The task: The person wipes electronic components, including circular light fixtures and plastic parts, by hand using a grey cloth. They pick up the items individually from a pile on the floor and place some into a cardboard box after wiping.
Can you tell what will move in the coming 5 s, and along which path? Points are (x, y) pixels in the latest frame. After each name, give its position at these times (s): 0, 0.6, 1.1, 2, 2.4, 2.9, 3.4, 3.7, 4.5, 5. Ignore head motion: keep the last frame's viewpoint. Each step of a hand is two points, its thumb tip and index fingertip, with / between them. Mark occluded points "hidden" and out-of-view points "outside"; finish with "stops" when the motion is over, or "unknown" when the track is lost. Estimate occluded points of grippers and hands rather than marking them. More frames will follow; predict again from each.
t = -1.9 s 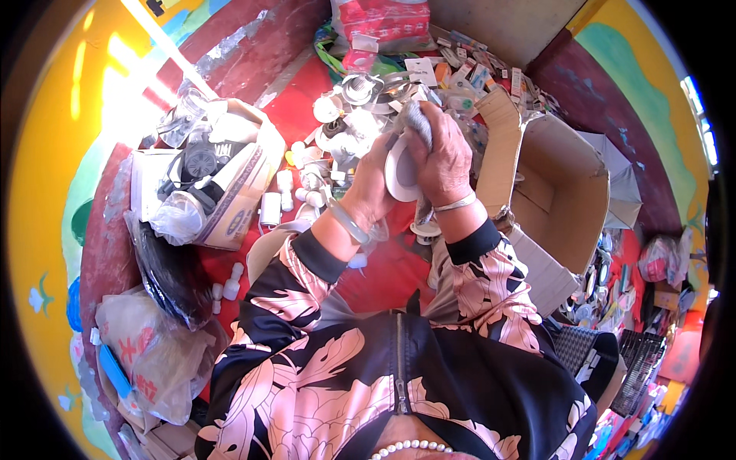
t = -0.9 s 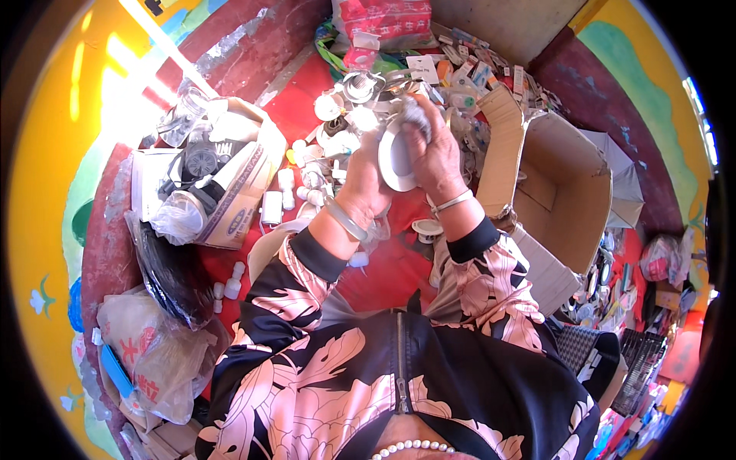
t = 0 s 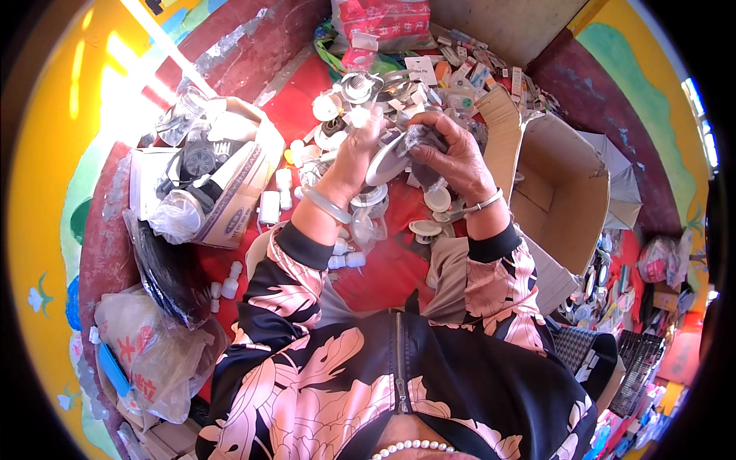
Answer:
grey cloth: (423, 152) (434, 160) (419, 150) (468, 166) (420, 167) (409, 164) (447, 130) (443, 166) (436, 185) (467, 149)
small white downlight with wire: (391, 156) (400, 144) (393, 120) (370, 100) (403, 121) (409, 129) (425, 150) (412, 149) (420, 164) (351, 107)
left hand: (374, 106)/(402, 124) (345, 94)/(389, 111) (390, 118)/(395, 105) (391, 136)/(353, 72) (418, 163)/(381, 86) (423, 165)/(385, 90) (428, 196)/(410, 114) (420, 184)/(420, 125) (421, 191)/(436, 149) (332, 119)/(354, 75)
right hand: (411, 152)/(409, 124) (423, 146)/(433, 123) (421, 145)/(421, 127) (521, 115)/(498, 92) (435, 141)/(419, 96) (422, 135)/(418, 104) (459, 118)/(434, 101) (451, 140)/(434, 98) (444, 128)/(434, 118) (509, 110)/(485, 97)

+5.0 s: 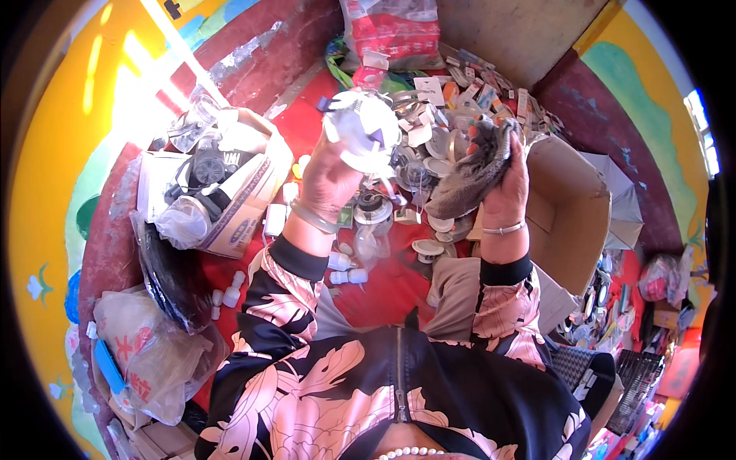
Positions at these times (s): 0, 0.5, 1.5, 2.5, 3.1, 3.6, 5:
grey cloth: (471, 172) (444, 170) (474, 169) (477, 209) (447, 179) (447, 232) (437, 195)
small white downlight with wire: (362, 129) (399, 163) (397, 160) (402, 160) (412, 171) (390, 153) (378, 145)
left hand: (344, 140)/(365, 97) (367, 128)/(424, 133) (365, 135)/(422, 134) (369, 133)/(428, 139) (392, 155)/(420, 151) (354, 123)/(417, 126) (332, 119)/(393, 114)
right hand: (513, 135)/(490, 122) (440, 171)/(448, 121) (487, 140)/(488, 131) (476, 165)/(468, 158) (443, 179)/(442, 171) (466, 192)/(460, 184) (441, 171)/(438, 155)

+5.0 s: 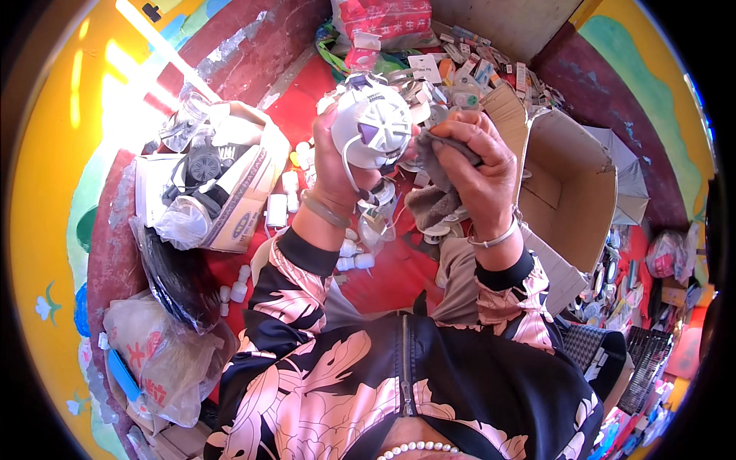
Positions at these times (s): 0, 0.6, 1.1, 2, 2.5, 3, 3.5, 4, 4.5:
grey cloth: (439, 175) (466, 163) (419, 148) (402, 128) (456, 140) (421, 143) (461, 154) (407, 136) (408, 188)
small white downlight with wire: (373, 125) (392, 139) (382, 136) (377, 133) (399, 146) (377, 132) (382, 132) (380, 138) (345, 113)
left hand: (322, 102)/(387, 92) (359, 111)/(412, 112) (346, 110)/(401, 98) (351, 111)/(398, 101) (361, 119)/(417, 121) (342, 109)/(391, 98) (343, 110)/(400, 103) (351, 115)/(398, 109) (295, 102)/(358, 87)
right hand: (443, 149)/(438, 132) (491, 114)/(478, 91) (422, 160)/(424, 99) (400, 146)/(414, 108) (471, 106)/(464, 103) (424, 156)/(430, 131) (482, 117)/(458, 110) (414, 159)/(411, 130) (416, 201)/(403, 176)

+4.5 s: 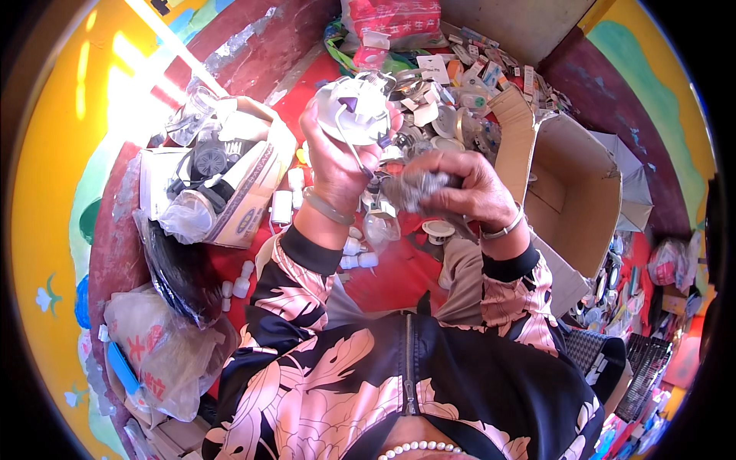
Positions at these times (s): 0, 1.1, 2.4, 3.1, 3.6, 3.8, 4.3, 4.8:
grey cloth: (416, 189) (463, 145) (472, 125) (473, 174) (464, 164) (456, 144) (484, 148) (457, 140)
small white downlight with wire: (354, 112) (363, 114) (410, 143) (421, 160) (422, 176) (425, 176) (418, 168) (424, 176)
left hand: (305, 99)/(367, 86) (316, 98)/(376, 82) (397, 132)/(418, 126) (408, 140)/(433, 144) (409, 138)/(438, 148) (412, 139)/(442, 151) (396, 131)/(435, 142) (412, 139)/(442, 152)
right hand: (424, 201)/(412, 176) (469, 124)/(469, 106) (473, 130)/(479, 111) (465, 149)/(459, 137) (455, 151)/(450, 124) (451, 140)/(454, 117) (486, 122)/(485, 105) (450, 138)/(457, 115)

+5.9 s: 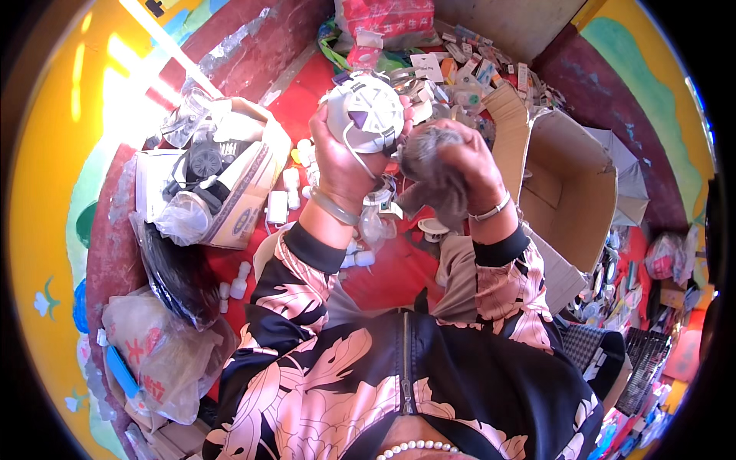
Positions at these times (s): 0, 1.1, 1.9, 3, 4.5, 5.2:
grey cloth: (432, 172) (438, 174) (516, 171) (553, 210) (534, 239) (406, 156)
small white downlight with wire: (365, 114) (417, 105) (495, 82) (560, 185) (511, 248) hidden
left hand: (323, 101)/(379, 83) (339, 99)/(354, 117) (324, 92)/(344, 102) (358, 120)/(363, 128) (357, 119)/(369, 134) (303, 111)/(314, 111)
right hand: (440, 145)/(426, 141) (442, 121)/(443, 125) (532, 112)/(526, 101) (563, 195)/(562, 193) (543, 220)/(544, 220) (418, 155)/(417, 144)

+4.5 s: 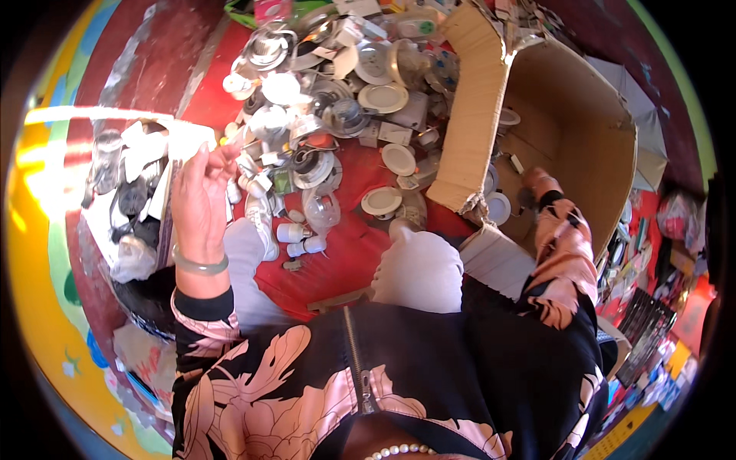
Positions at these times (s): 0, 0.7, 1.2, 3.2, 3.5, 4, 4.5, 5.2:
grey cloth: (526, 198) (339, 119) (361, 100) (348, 182) (346, 177) (319, 162) (266, 172) (359, 127)
large white LED downlight with dark back: (309, 164) (309, 164) (309, 164) (333, 154) (331, 154) (259, 138) (186, 170) (198, 127)
left hand: (199, 147)/(216, 163) (137, 177)/(147, 171) (129, 200)/(139, 191) (117, 203)/(132, 184) (114, 195)/(128, 175) (118, 182)/(132, 166) (113, 233)/(154, 151) (151, 254)/(157, 124)
right hand: (538, 175)/(540, 174) (353, 115)/(351, 101) (360, 100)/(361, 77) (351, 174)/(354, 174) (343, 161)/(343, 164) (297, 143)/(300, 136) (259, 196)/(212, 200) (295, 162)/(232, 153)

